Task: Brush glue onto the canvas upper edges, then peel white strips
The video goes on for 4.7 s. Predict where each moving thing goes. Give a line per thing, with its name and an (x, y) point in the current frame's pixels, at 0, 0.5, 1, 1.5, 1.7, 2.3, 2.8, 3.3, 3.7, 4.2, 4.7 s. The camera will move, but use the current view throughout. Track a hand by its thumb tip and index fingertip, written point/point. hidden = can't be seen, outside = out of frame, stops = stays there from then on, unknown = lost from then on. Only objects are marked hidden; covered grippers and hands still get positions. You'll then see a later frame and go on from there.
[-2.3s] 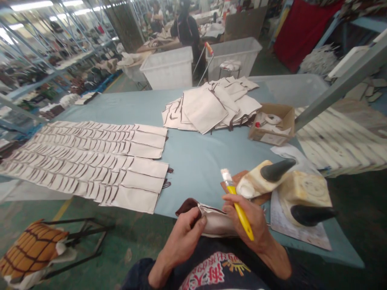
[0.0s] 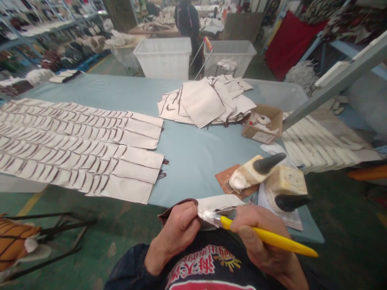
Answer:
yellow-handled glue brush: (257, 234) (246, 215) (247, 196) (238, 185) (227, 185) (230, 188) (221, 208) (225, 201) (211, 178) (226, 161) (229, 196)
cream canvas upper with brown lining: (209, 209) (206, 209) (204, 205) (205, 206) (206, 208) (205, 208) (200, 205) (201, 204) (198, 201) (206, 194) (199, 202)
left hand: (196, 214)/(198, 228) (194, 213)/(203, 221) (193, 210)/(201, 220) (193, 209)/(195, 222) (195, 210)/(198, 223) (200, 201)/(206, 197) (194, 197)/(198, 195) (192, 196)/(197, 190) (193, 192)/(199, 190) (188, 204)/(189, 204) (188, 205)/(186, 216)
right hand: (239, 221)/(237, 234) (233, 210)/(228, 221) (237, 189)/(233, 203) (233, 170)/(233, 188) (225, 168)/(222, 187) (223, 182)/(217, 190) (216, 204)/(210, 209) (218, 199)/(213, 204) (207, 175)/(203, 175) (224, 155)/(218, 160) (215, 194)/(212, 204)

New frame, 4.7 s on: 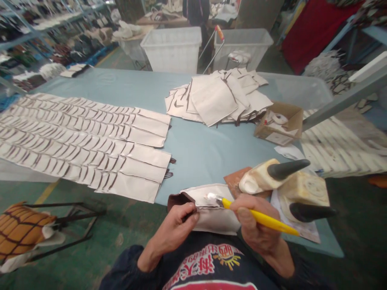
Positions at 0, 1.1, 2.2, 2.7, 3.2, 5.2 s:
yellow-handled glue brush: (251, 214) hidden (248, 207) (258, 223) (251, 216) (262, 230)
cream canvas upper with brown lining: (210, 211) (203, 192) (216, 211) (220, 222) (222, 226) (218, 197)
left hand: (199, 214)/(197, 226) (195, 211)/(200, 222) (214, 211)/(217, 207) (211, 216)/(216, 213) (214, 220)/(218, 211) (207, 212)/(207, 226)

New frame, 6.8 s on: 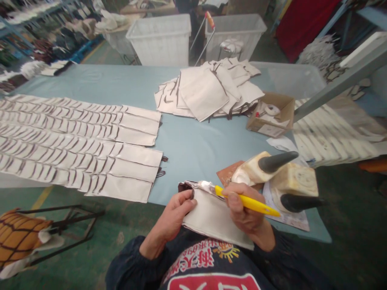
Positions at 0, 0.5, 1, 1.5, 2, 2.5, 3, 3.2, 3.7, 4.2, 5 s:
yellow-handled glue brush: (238, 198) (224, 192) (276, 187) (257, 183) (262, 185) (267, 193) (273, 201) (270, 196) (256, 203) (237, 199) (234, 196)
cream canvas upper with brown lining: (213, 214) (209, 208) (209, 200) (210, 196) (210, 193) (210, 193) (211, 197) (209, 197) (209, 205) (203, 207) (204, 203)
left hand: (200, 201)/(205, 200) (204, 199)/(207, 201) (194, 192)/(194, 189) (196, 192)/(194, 187) (197, 189)/(196, 185) (198, 190)/(196, 187) (200, 194)/(198, 192) (197, 195)/(196, 192) (191, 202)/(188, 206) (190, 202)/(195, 200) (193, 200)/(196, 201)
right hand: (230, 192)/(224, 199) (214, 187)/(209, 193) (277, 179)/(268, 184) (253, 179)/(249, 181) (261, 181)/(256, 184) (264, 188)/(259, 192) (276, 194)/(268, 196) (276, 192)/(269, 194) (255, 195)/(243, 201) (229, 197)/(220, 201) unknown

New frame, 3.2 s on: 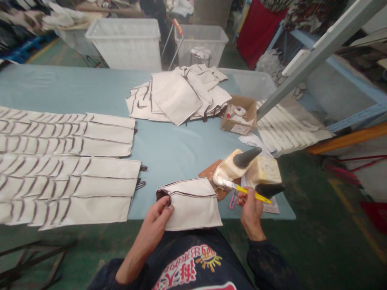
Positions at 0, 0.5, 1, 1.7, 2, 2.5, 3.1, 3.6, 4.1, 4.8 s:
yellow-handled glue brush: (247, 192) (230, 205) (213, 204) (211, 201) (210, 200) (209, 198) (204, 200) (210, 194) (207, 189) (192, 190)
cream canvas upper with brown lining: (190, 205) (191, 213) (185, 216) (185, 213) (182, 211) (175, 196) (173, 197) (172, 199) (174, 204) (174, 208)
left hand: (178, 205)/(178, 201) (172, 214)/(170, 219) (171, 214)/(176, 211) (173, 212)/(177, 211) (171, 212)/(177, 218) (169, 216)/(178, 222) (168, 217)/(179, 221) (170, 221)/(179, 227) (176, 229)/(185, 231) (181, 238)/(193, 238)
right hand: (250, 187)/(246, 190) (228, 197)/(219, 205) (206, 203)/(199, 209) unknown

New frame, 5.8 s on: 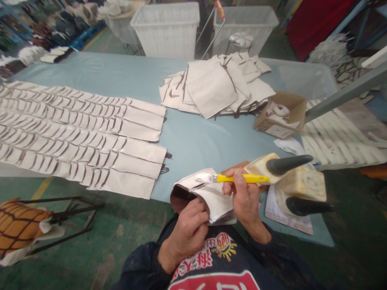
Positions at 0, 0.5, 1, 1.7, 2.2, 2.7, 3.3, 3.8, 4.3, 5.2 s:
yellow-handled glue brush: (233, 179) (252, 190) (231, 173) (245, 205) (246, 240) (260, 230) (264, 213) (266, 207) (261, 226) (269, 209)
cream canvas upper with brown lining: (204, 195) (201, 179) (203, 182) (209, 196) (214, 194) (215, 191) (215, 190) (226, 223) (219, 224) (223, 210)
left hand: (203, 220)/(214, 227) (182, 178)/(181, 172) (195, 177)/(195, 171) (200, 215)/(217, 208) (199, 216)/(216, 207) (201, 213)/(217, 204) (205, 207)/(216, 209) (209, 200)/(209, 211) (209, 204)/(209, 211) (206, 193)/(205, 203)
right hand: (236, 171)/(225, 178) (255, 185)/(243, 186) (226, 173)/(222, 169) (242, 205)/(232, 203) (238, 232)/(230, 240) (245, 224)/(232, 227) (263, 202)/(249, 214) (265, 199)/(248, 205) (247, 217)/(239, 218) (256, 201)/(247, 201)

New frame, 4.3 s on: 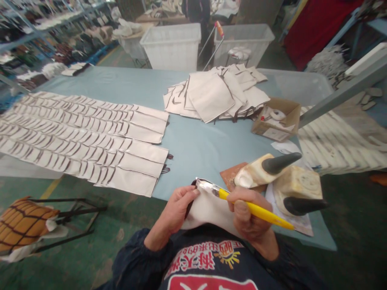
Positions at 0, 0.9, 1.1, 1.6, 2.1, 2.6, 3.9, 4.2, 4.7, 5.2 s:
yellow-handled glue brush: (244, 205) (253, 192) (253, 185) (224, 179) (230, 180) (240, 170) (243, 182) (237, 183) (232, 184) (237, 179)
cream canvas upper with brown lining: (212, 209) (217, 199) (216, 195) (206, 189) (205, 190) (209, 187) (201, 159) stops
left hand: (202, 191)/(203, 199) (201, 183)/(201, 194) (199, 180)/(200, 188) (196, 174)/(198, 180) (192, 175)/(195, 182) (194, 172)/(199, 179) (202, 180)/(203, 186) (206, 175)/(204, 183) stops
right hand: (233, 197)/(226, 200) (242, 186)/(235, 187) (247, 179)/(237, 180) (219, 176)/(214, 177) (226, 176)/(220, 178) (235, 165)/(227, 168) (242, 177)/(235, 183) (235, 178)/(229, 182) (231, 178)/(226, 184) (233, 177)/(228, 181)

